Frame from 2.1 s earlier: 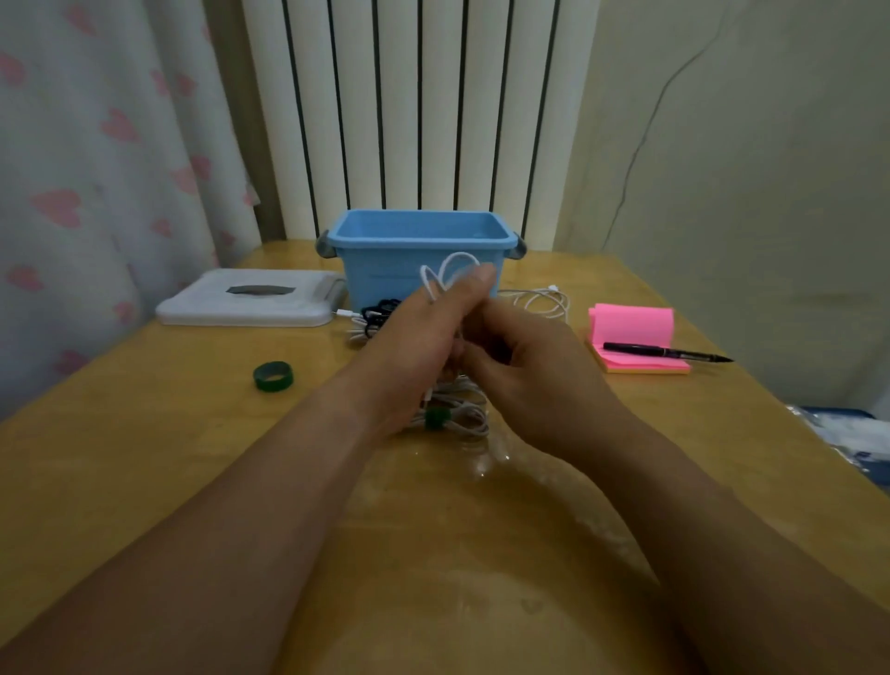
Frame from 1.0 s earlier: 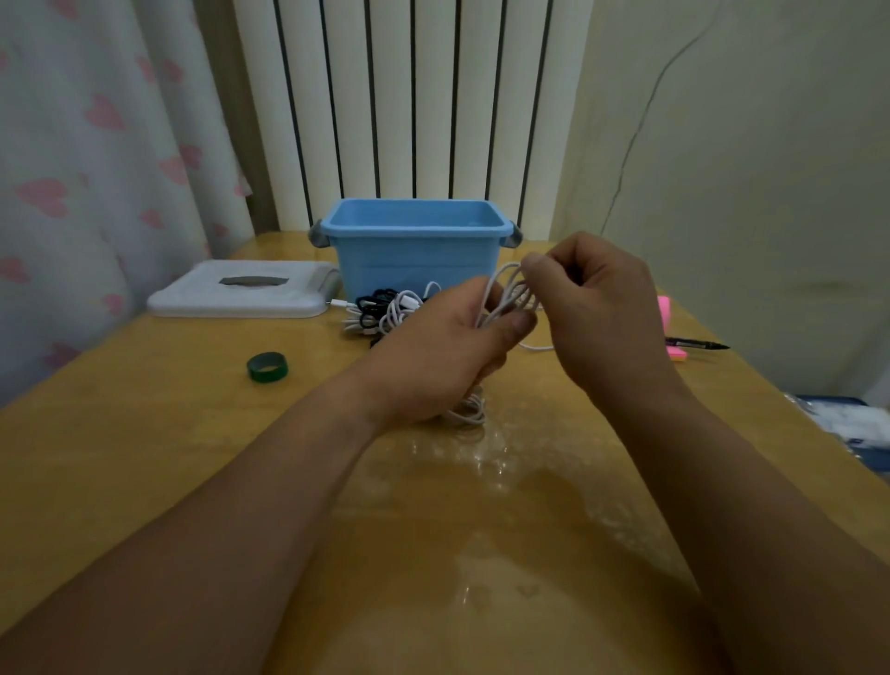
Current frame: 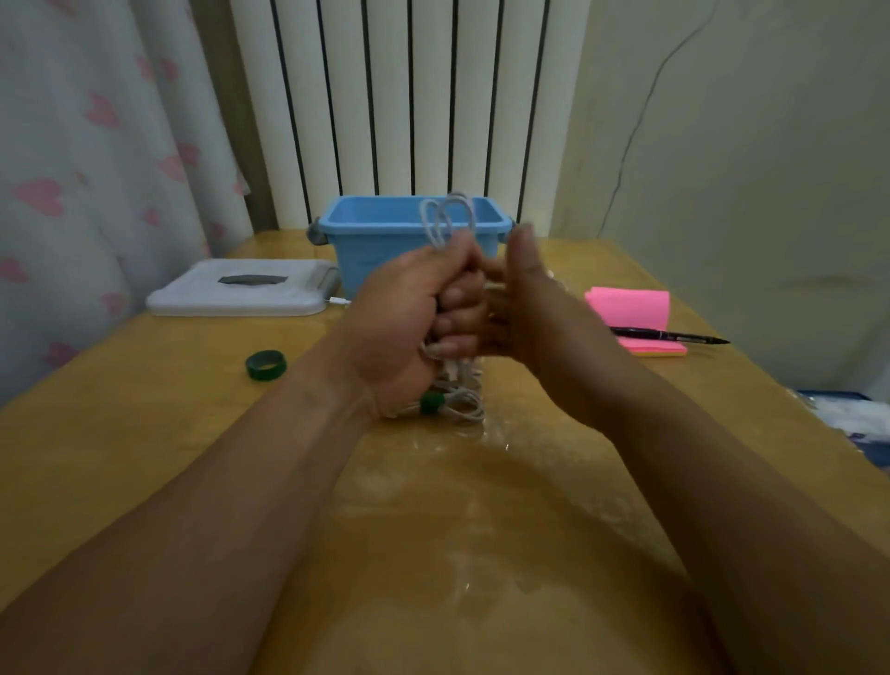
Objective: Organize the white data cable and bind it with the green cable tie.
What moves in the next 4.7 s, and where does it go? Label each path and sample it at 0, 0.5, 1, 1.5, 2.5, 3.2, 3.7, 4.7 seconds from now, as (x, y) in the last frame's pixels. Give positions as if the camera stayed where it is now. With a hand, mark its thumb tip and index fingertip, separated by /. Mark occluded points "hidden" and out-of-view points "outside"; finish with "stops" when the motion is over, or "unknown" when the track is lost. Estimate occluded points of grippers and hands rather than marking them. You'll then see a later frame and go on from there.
white data cable: (448, 244) (429, 255) (473, 287) (447, 268) (422, 270) (426, 266) (419, 258) (430, 281)
left hand: (468, 238)/(488, 262) (437, 253)/(443, 293) (490, 289)/(473, 355) (496, 251)/(500, 307) (457, 276)/(451, 317) (467, 253)/(456, 298) (458, 250)/(478, 271) (477, 311)/(462, 336)
right hand: (518, 228)/(438, 277) (477, 322)/(484, 317) (496, 307)/(525, 289) (492, 273)/(483, 307) (535, 295)/(530, 286) (520, 275)/(508, 286) (446, 320)/(439, 315) (496, 294)/(504, 283)

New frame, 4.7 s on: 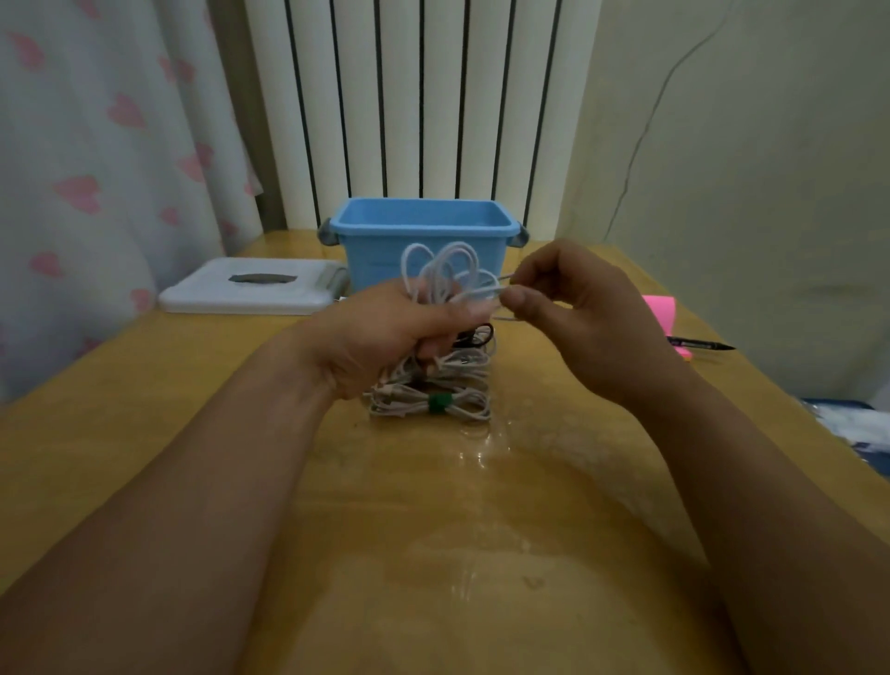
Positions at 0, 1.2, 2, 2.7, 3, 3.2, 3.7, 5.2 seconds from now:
white data cable: (442, 283) (321, 277) (437, 271) (477, 316) (504, 304) (534, 336) (509, 299) (396, 261)
green cable tie: (273, 361) (273, 361) (273, 361) (273, 361) (273, 361) (273, 361) (273, 361) (426, 335)
left hand: (488, 312)/(472, 336) (327, 193)/(334, 219) (482, 282)/(479, 303) (516, 327)/(527, 326) (540, 337)/(537, 347) (558, 372)/(545, 373) (518, 327)/(517, 336) (424, 291)/(416, 315)
right hand: (507, 296)/(515, 285) (496, 365)/(494, 381) (553, 282)/(532, 277) (522, 280)/(498, 281) (538, 248)/(498, 261) (517, 255)/(514, 290) (535, 177)/(517, 231) (443, 287)/(434, 297)

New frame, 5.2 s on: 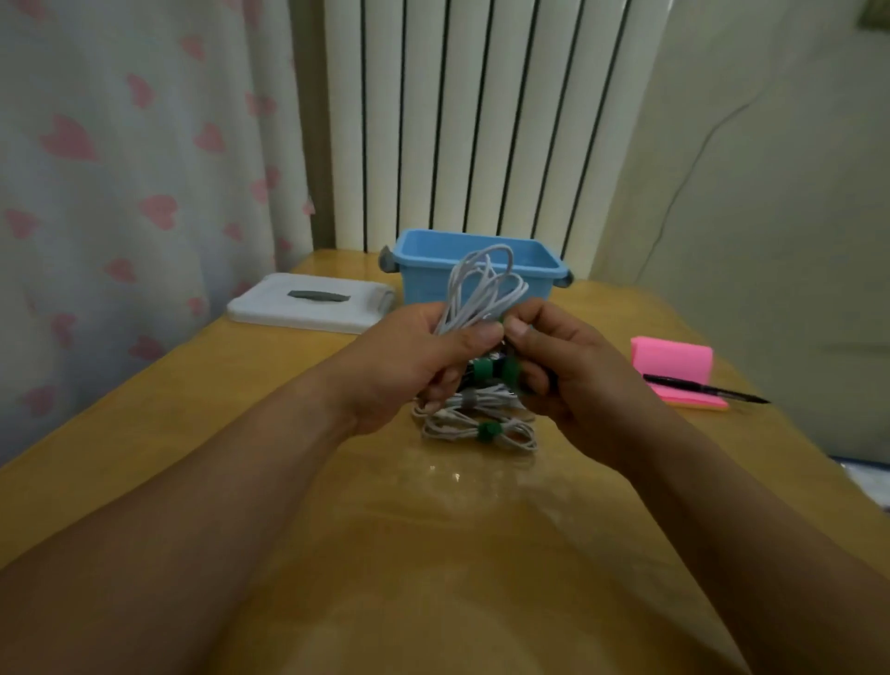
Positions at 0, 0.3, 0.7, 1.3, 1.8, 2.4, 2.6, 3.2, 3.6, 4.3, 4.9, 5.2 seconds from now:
white data cable: (473, 302) (513, 320) (493, 318) (518, 339) (511, 320) (519, 326) (525, 329) (540, 325) (533, 334) (525, 307) (515, 315) (517, 319)
green cable tie: (495, 370) (565, 395) (527, 297) (517, 335) (510, 322) (517, 329) (521, 335) (527, 332) (524, 339) (519, 313) (514, 319) (515, 324)
left hand: (497, 331)/(485, 351) (546, 342)/(540, 368) (525, 339)/(521, 357) (515, 307)/(539, 334) (490, 300)/(537, 317) (509, 301)/(554, 322) (520, 305)/(559, 331) (541, 359)/(529, 337) (532, 350)/(522, 346) (517, 325)/(529, 334) (502, 305)/(517, 333) (510, 312)/(528, 328)
right hand: (509, 327)/(501, 336) (551, 357)/(531, 378) (549, 317)/(528, 333) (534, 336)/(532, 357) (532, 327)/(519, 343) (533, 348)/(512, 317) (536, 349)/(510, 335) (543, 340)/(530, 363) (544, 345)/(529, 369) (546, 323)/(531, 343) (534, 335)/(526, 349) (535, 340)/(526, 331)

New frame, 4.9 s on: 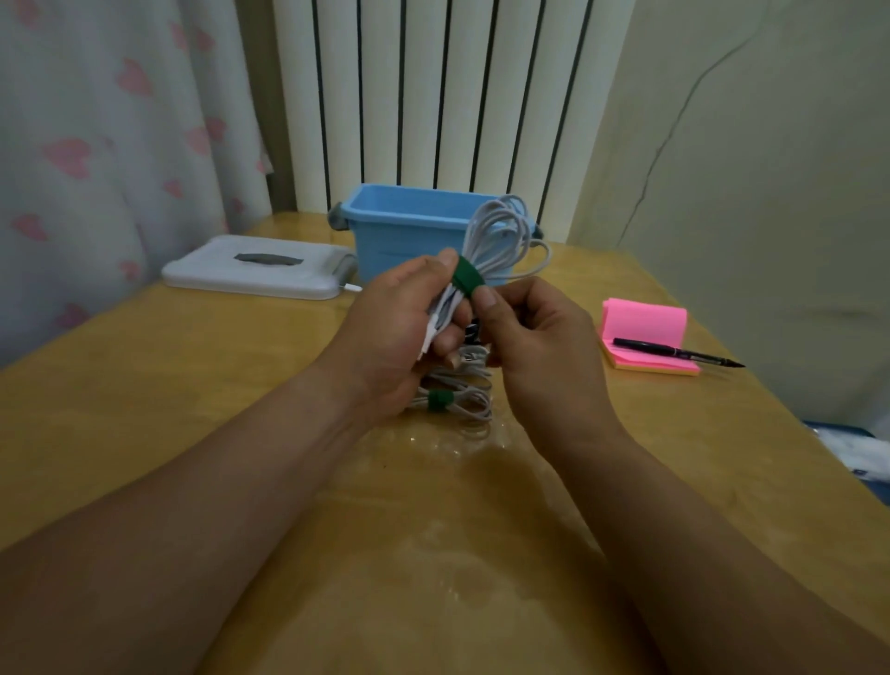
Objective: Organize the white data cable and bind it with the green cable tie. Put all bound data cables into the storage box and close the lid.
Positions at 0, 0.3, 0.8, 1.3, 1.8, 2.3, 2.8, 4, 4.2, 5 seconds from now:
white data cable: (470, 271) (473, 277) (495, 280) (488, 274) (488, 261) (488, 282) (504, 309) (436, 434) (436, 434) (472, 433)
green cable tie: (467, 276) (469, 281) (488, 283) (481, 283) (475, 271) (484, 282) (495, 315) (434, 437) (434, 437) (431, 399)
bunch of bound black and white cables: (459, 370) (459, 370) (459, 370) (459, 370) (459, 370) (459, 370) (459, 370) (459, 370) (406, 323) (412, 321)
left hand: (449, 257)/(465, 289) (458, 265)/(480, 284) (491, 327)/(484, 283) (479, 290)/(476, 320) (476, 271)/(480, 311) (482, 268)/(491, 331) (477, 288)/(476, 325) (362, 258)/(386, 266) (374, 287)/(397, 290) (479, 425)/(486, 323)
right hand: (485, 291)/(477, 308) (485, 296)/(477, 288) (500, 295)/(485, 310) (505, 293)/(490, 305) (499, 291)/(490, 292) (492, 285)/(478, 316) (515, 266)/(505, 266) (497, 270)/(485, 290) (472, 270)/(450, 289) (420, 299)/(448, 330)

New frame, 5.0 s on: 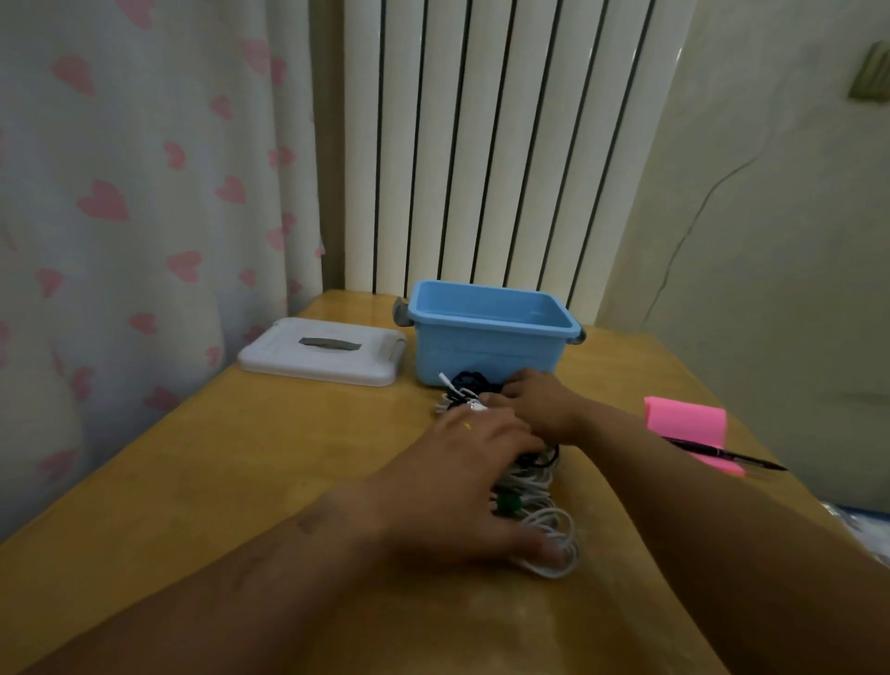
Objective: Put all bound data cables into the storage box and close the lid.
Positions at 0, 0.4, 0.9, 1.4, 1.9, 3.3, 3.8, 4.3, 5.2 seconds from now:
white data cable: (535, 534) (515, 475) (513, 480) (515, 470) (488, 447) (495, 446) (506, 260) (479, 319) hidden
green cable tie: (492, 496) (490, 478) (488, 488) (492, 461) (491, 452) (501, 460) (508, 269) hidden hidden
bunch of bound black and white cables: (498, 438) (500, 439) (511, 439) (514, 453) (490, 470) (491, 462) (505, 271) (484, 319) (493, 317)
left hand: (561, 541)/(554, 434) (532, 504)/(505, 393) (534, 508)/(519, 459) (527, 511)/(503, 419) (480, 504)/(495, 424) (478, 504)/(489, 435) (488, 300)/(501, 250) (468, 344)/(473, 324) (436, 249)/(421, 254)
right hand: (480, 397)/(499, 421) (488, 387)/(490, 395) (481, 404)/(490, 425) (468, 426)/(467, 423) (495, 518)/(479, 430) (499, 511)/(491, 446) (512, 309)/(502, 257) (495, 332)/(484, 323) (500, 244)/(508, 248)

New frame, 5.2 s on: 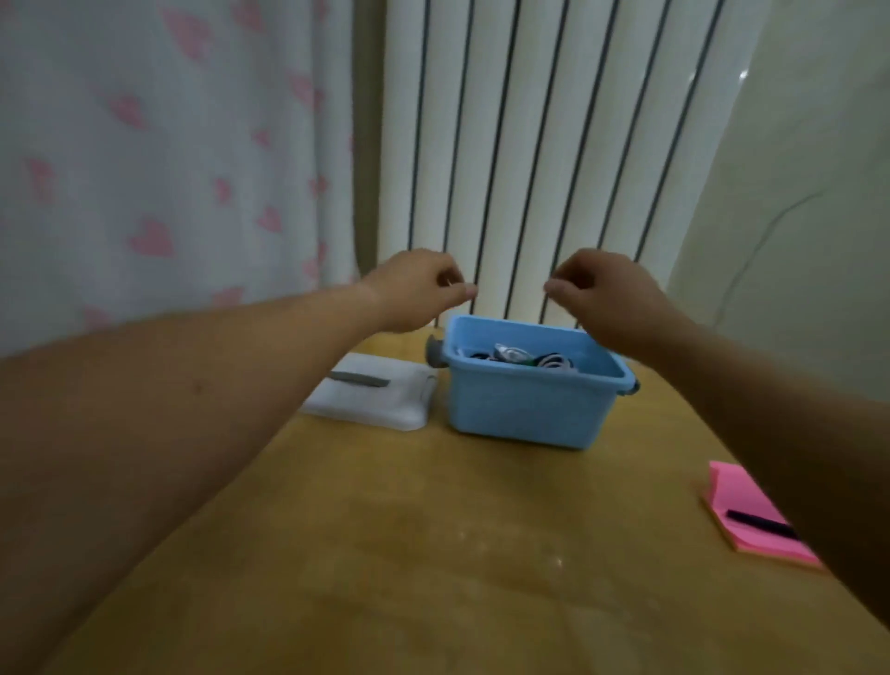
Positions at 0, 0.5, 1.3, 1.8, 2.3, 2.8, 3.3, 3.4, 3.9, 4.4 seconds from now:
white lid with gray handle: (362, 385) (358, 383) (332, 390) (383, 319) (524, 345) (522, 344) (525, 375) stops
blue plastic storage box: (530, 384) (530, 384) (530, 384) (530, 384) (530, 384) (526, 399) (531, 447) stops
left hand: (475, 289)/(458, 293) (296, 388)/(275, 370) (258, 387)/(228, 391) (322, 388)/(315, 392) (470, 328)/(448, 327) (464, 328)/(454, 316) (452, 358)/(447, 350) (450, 360)/(447, 344) (451, 361)/(408, 331) (461, 362)/(439, 374)
right hand: (547, 286)/(555, 289) (364, 417)/(401, 376) (392, 387)/(408, 392) (460, 285)/(454, 273) (611, 363)/(603, 359) (603, 353)/(603, 338) (629, 384)/(621, 371) (630, 384)/(630, 362) (623, 384)/(627, 385) (623, 382)/(630, 383)

